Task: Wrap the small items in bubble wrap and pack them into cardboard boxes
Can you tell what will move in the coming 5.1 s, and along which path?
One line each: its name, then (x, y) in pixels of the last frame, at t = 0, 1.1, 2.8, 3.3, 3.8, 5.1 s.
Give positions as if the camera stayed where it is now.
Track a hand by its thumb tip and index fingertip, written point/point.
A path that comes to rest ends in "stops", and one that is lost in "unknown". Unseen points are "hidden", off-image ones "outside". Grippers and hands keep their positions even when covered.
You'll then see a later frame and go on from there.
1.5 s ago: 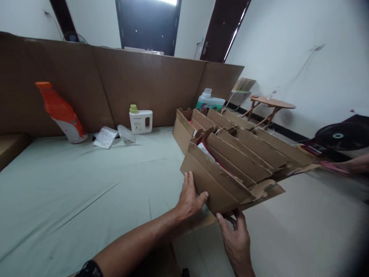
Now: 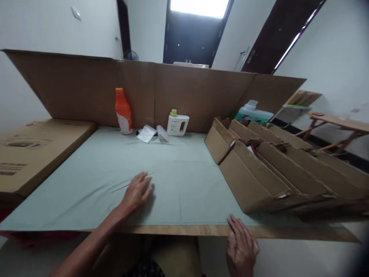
small curled bubble wrap piece: hidden hidden (171, 211) (171, 210) (170, 211) (177, 199)
left hand: (150, 191)/(153, 184) (148, 192)/(149, 185) (174, 201)/(171, 207) (175, 202)/(172, 207) (174, 203)/(172, 206) (178, 197)/(174, 196)

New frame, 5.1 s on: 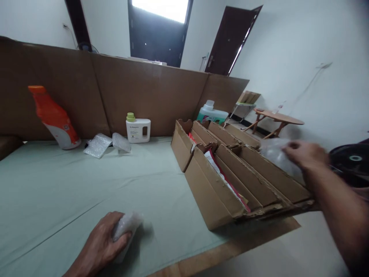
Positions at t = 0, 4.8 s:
small curled bubble wrap piece: (127, 229) (135, 220)
wide bubble wrap sheet: (278, 154) (139, 213)
left hand: (126, 228)/(125, 225) (139, 245)/(139, 208)
right hand: (284, 138)/(287, 134) (193, 141)/(189, 141)

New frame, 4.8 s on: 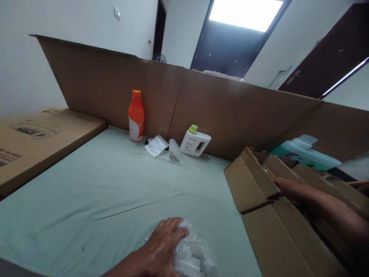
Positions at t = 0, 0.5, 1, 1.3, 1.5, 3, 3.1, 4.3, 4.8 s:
open cardboard box with red-and-white pouch: (283, 242) (283, 242) (283, 242) (283, 242) (283, 242) (283, 242) (283, 242) outside (183, 262)
small curled bubble wrap piece: (186, 252) (185, 253) (184, 251) (182, 250) (183, 250) (140, 135) stops
wide bubble wrap sheet: (199, 252) (198, 251) (196, 250) (194, 248) (195, 249) (158, 138) stops
long narrow bubble wrap strip: hidden hidden hidden hidden (269, 157) (163, 153) stops
left hand: outside/(189, 239) outside/(191, 240) outside/(189, 239) outside/(190, 238) outside/(189, 240) (154, 155)/(151, 146) (149, 151)/(148, 151) (135, 244)/(141, 228) (115, 243)/(110, 204)
right hand: (267, 186)/(260, 183) (266, 162)/(264, 172) unknown

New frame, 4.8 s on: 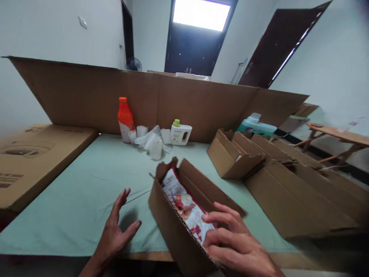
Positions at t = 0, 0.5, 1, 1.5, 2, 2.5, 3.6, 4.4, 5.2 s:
open cardboard box with red-and-white pouch: (187, 215) (168, 209) (164, 167) (163, 171) (162, 173) (163, 168) (160, 161) (160, 161) (166, 156)
long narrow bubble wrap strip: (155, 148) (155, 148) (155, 148) (155, 148) (157, 140) (105, 161) (169, 226) (157, 234) (161, 205)
left hand: (136, 215)/(125, 191) (133, 217)/(130, 215) (140, 179)/(139, 169) (137, 152)/(136, 155) (164, 141)/(161, 142) (102, 153)/(102, 159) (160, 261)/(157, 213) (150, 225)/(155, 204) (148, 170)/(147, 158)
right hand: (216, 248)/(206, 257) (188, 237)/(190, 219) (181, 180)/(178, 170) (184, 180)/(180, 180) (183, 177)/(180, 179) (183, 175)/(179, 174) (167, 213)/(171, 197) (169, 186)/(164, 183) (176, 173)/(180, 172)

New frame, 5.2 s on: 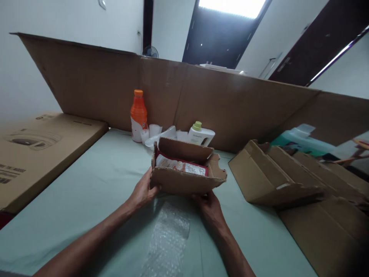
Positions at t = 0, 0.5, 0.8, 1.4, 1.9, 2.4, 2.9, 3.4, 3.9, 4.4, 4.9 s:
open cardboard box with red-and-white pouch: (184, 171) (184, 159) (186, 167) (184, 159) (184, 161) (182, 164) stops
wide bubble wrap sheet: (161, 137) (161, 137) (161, 137) (161, 135) (133, 154) (123, 190) (116, 184) (128, 216) (149, 243) (165, 250) (168, 248)
long narrow bubble wrap strip: (168, 240) (168, 240) (168, 240) (168, 240) (168, 240) (168, 240) (171, 254) (225, 200) stops
left hand: (160, 184)/(159, 167) (157, 180)/(158, 163) (158, 193)/(158, 171) (156, 139)/(158, 138) (116, 156)/(118, 159) (103, 190)/(102, 183) (95, 181)/(99, 177) (117, 245)/(116, 241) outside (158, 234)/(164, 211) (152, 258)/(161, 228)
right hand: (193, 191)/(196, 189) (193, 184)/(197, 182) (197, 190)/(199, 189) (195, 184)/(197, 180) (194, 183)/(196, 178) (202, 207)/(200, 201) (195, 221)/(194, 221) (216, 207)/(217, 186) (187, 249)/(166, 239) (172, 239)/(168, 216) outside/(190, 274)

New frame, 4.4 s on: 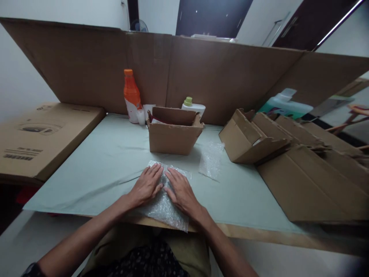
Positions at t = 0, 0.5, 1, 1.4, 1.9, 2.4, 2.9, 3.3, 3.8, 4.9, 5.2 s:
wide bubble wrap sheet: (166, 196) (167, 191) (170, 189) (171, 193) (174, 191) (173, 194) (166, 187) (166, 184) (166, 182) (168, 187) (170, 186)
left hand: (160, 185)/(163, 171) (156, 199)/(162, 181) (145, 210)/(153, 198) (150, 187)/(147, 193) (152, 183)/(149, 180) (150, 180)/(150, 179) (162, 172)/(167, 164) (150, 220)/(164, 207) (155, 204)/(163, 202) (158, 203)/(163, 194) (161, 188)/(165, 185)
right hand: (171, 188)/(166, 173) (191, 230)/(184, 205) (192, 216)/(185, 211) (190, 203)/(193, 191) (192, 198)/(196, 189) (191, 194)/(193, 188) (173, 209)/(167, 202) (174, 204)/(170, 204) (173, 217)/(171, 197) (173, 203)/(166, 199) (176, 197)/(173, 191)

